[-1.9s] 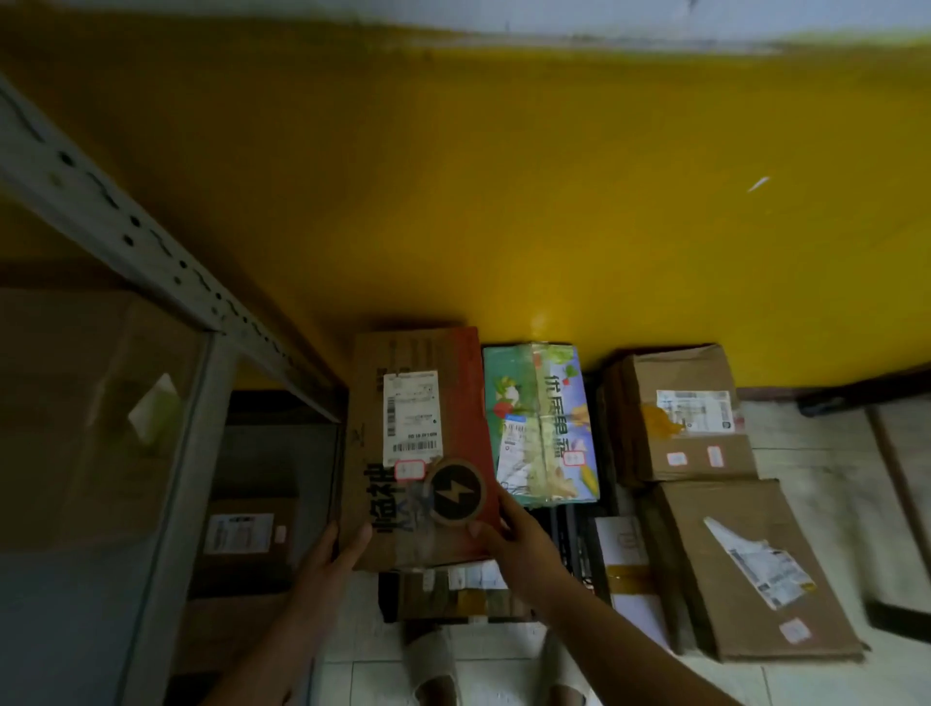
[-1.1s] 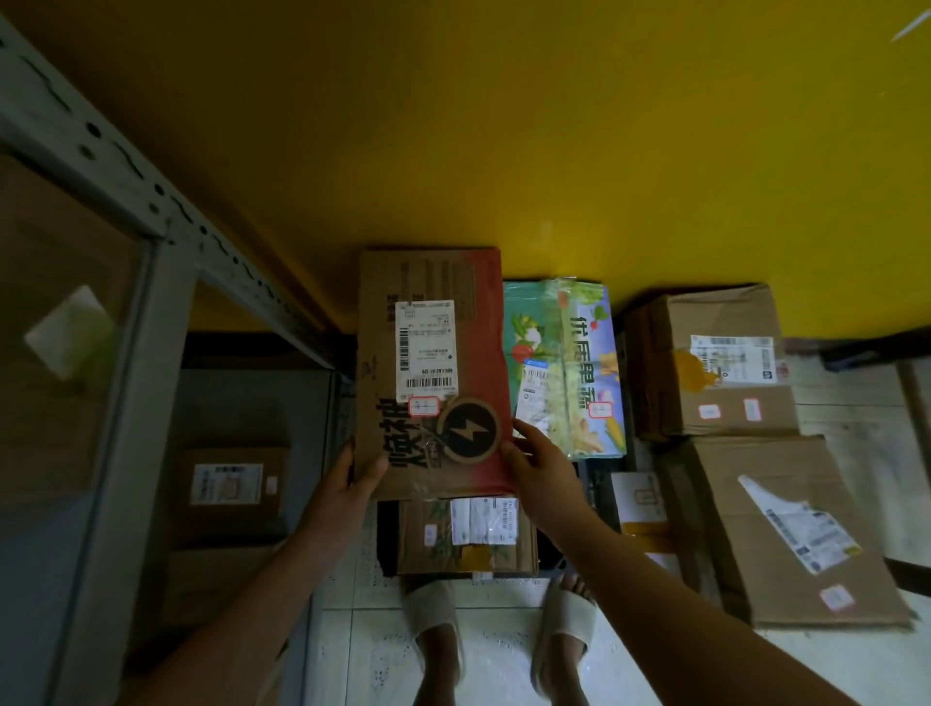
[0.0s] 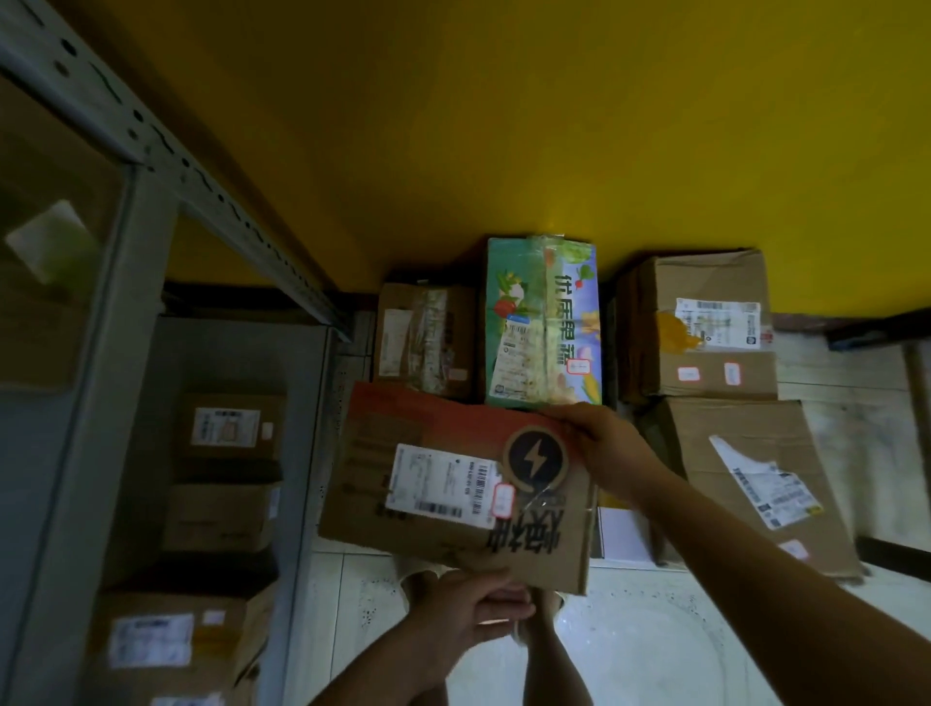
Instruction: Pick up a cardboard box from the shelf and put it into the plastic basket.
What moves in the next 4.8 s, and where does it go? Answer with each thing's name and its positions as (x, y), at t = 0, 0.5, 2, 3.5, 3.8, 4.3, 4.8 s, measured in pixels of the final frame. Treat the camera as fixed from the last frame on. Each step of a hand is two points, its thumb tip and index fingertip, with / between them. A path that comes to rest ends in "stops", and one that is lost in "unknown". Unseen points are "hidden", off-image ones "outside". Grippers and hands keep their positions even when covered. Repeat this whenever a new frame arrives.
brown and red cardboard box with lightning logo: (463, 488) (487, 490) (481, 484) stops
cardboard box with crossed yellow tape: (51, 240) (51, 240) outside hidden hidden hidden hidden
left hand: (510, 576)/(522, 586) (519, 586)/(529, 605) outside unknown
right hand: (563, 421)/(539, 419) (555, 444)/(548, 401) outside unknown

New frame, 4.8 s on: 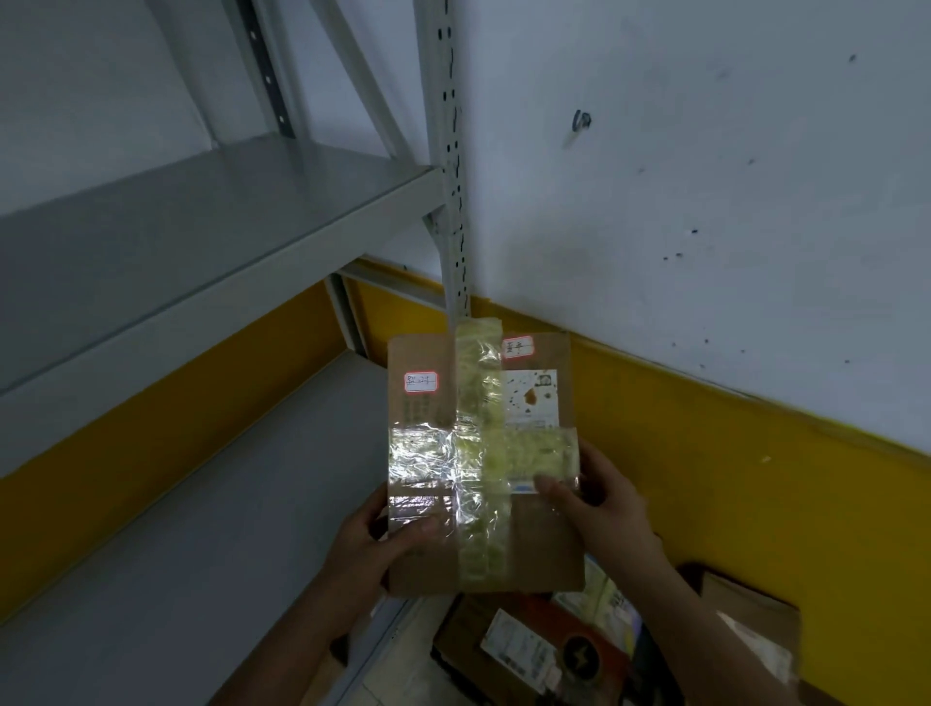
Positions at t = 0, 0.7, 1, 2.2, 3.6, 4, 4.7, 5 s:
cardboard box with crossed yellow tape: (483, 459) (475, 467) (491, 517) (531, 530) stops
left hand: (431, 526)/(427, 492) (430, 502)/(430, 482) (457, 524)/(448, 526) (503, 536)/(500, 532) outside unknown
right hand: (543, 480)/(556, 437) (532, 510)/(548, 488) (530, 578)/(537, 559) (568, 572)/(564, 563) outside outside outside outside

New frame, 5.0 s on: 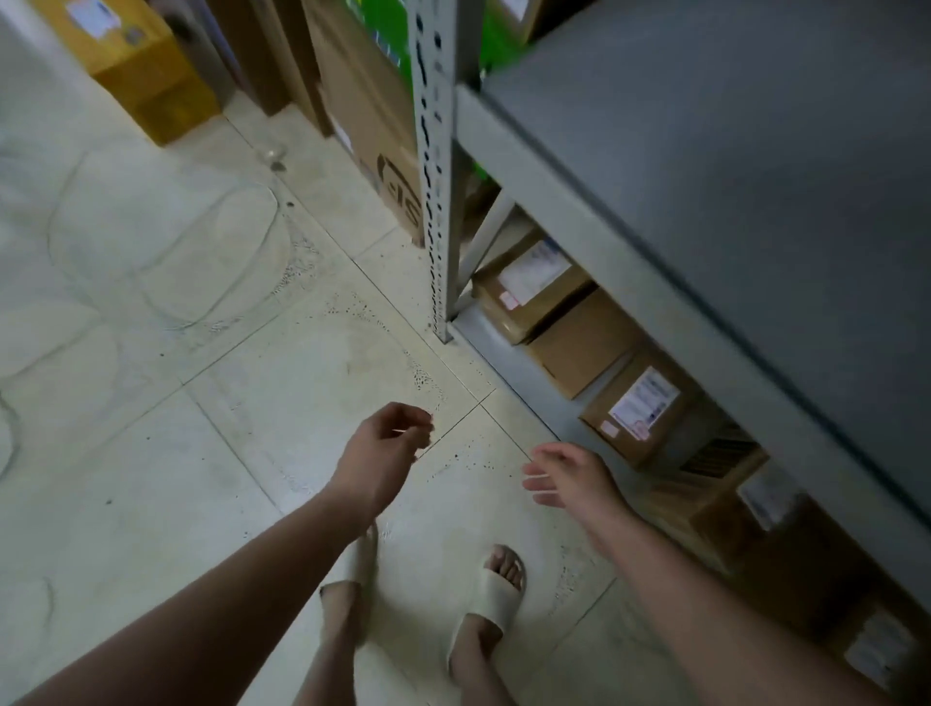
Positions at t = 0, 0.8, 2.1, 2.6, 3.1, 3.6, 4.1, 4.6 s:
left hand: (425, 434)/(434, 426) (481, 316)/(489, 309) unknown
right hand: (538, 454)/(529, 455) (529, 310)/(539, 316) unknown

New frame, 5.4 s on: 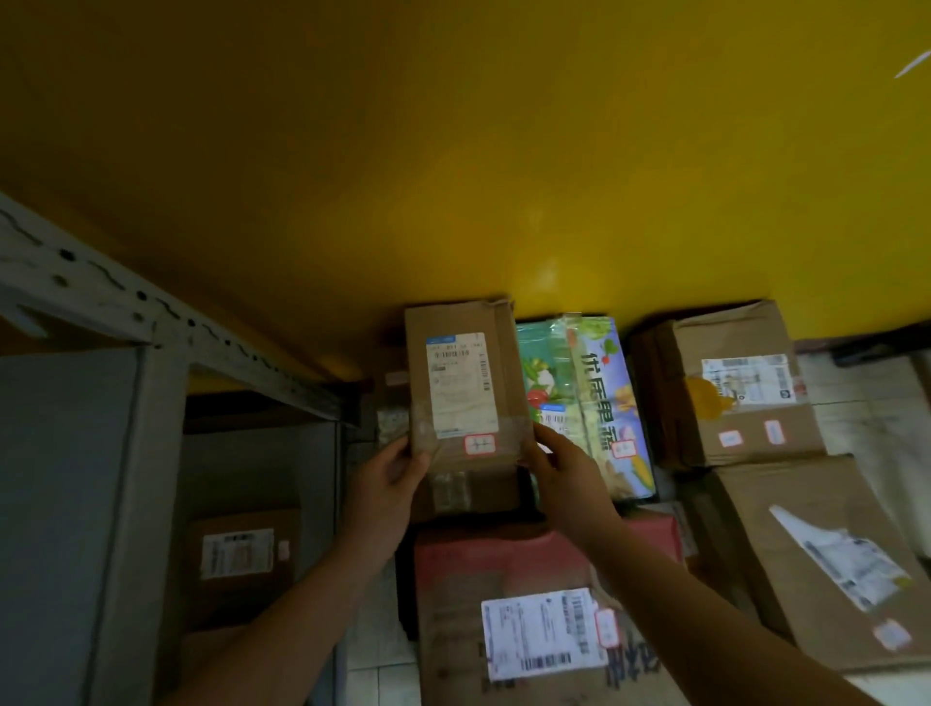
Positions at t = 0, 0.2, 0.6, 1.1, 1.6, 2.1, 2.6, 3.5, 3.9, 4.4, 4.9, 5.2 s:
left hand: (428, 452)/(431, 432) (431, 449)/(428, 431) (372, 519)/(370, 498) outside outside unknown
right hand: (526, 433)/(518, 420) (516, 433)/(515, 420) (561, 507)/(544, 492) outside outside outside outside outside outside outside outside outside

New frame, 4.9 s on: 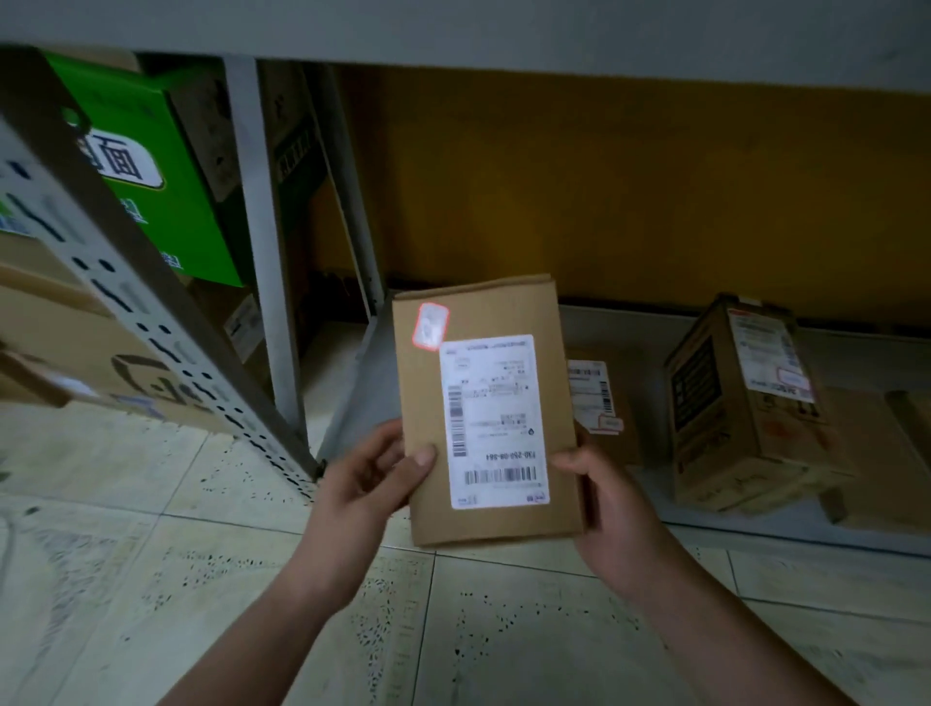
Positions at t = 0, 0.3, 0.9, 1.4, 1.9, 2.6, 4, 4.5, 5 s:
flat cardboard box with white label and corner sticker: (487, 412) (503, 414) (510, 437) outside hidden hidden hidden hidden hidden
left hand: (427, 454)/(435, 422) (432, 456)/(439, 416) (462, 456)/(467, 436) unknown
right hand: (550, 455)/(525, 438) (556, 469)/(525, 439) (544, 476)/(542, 456) unknown

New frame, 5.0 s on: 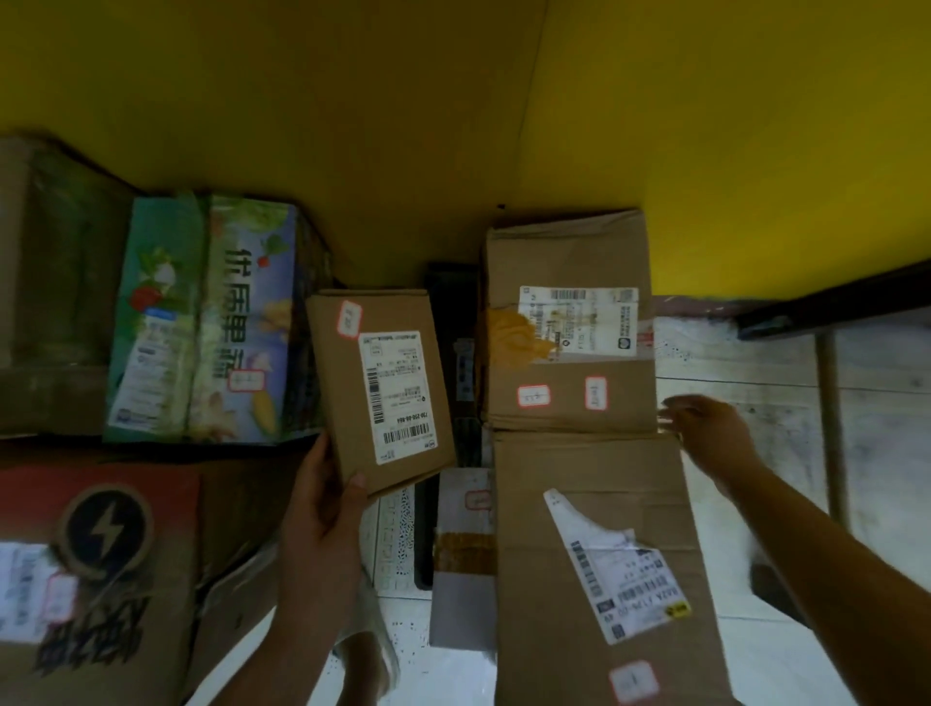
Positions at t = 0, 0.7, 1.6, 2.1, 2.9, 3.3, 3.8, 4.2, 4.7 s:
flat cardboard box with white label and corner sticker: (384, 390) (402, 368) (433, 359) (448, 354) hidden hidden hidden hidden hidden
left hand: (362, 477)/(331, 428) (386, 424)/(372, 391) (410, 376)/(413, 376) (385, 388)/(399, 388) unknown
right hand: (675, 411)/(661, 408) (410, 459)/(389, 464) unknown

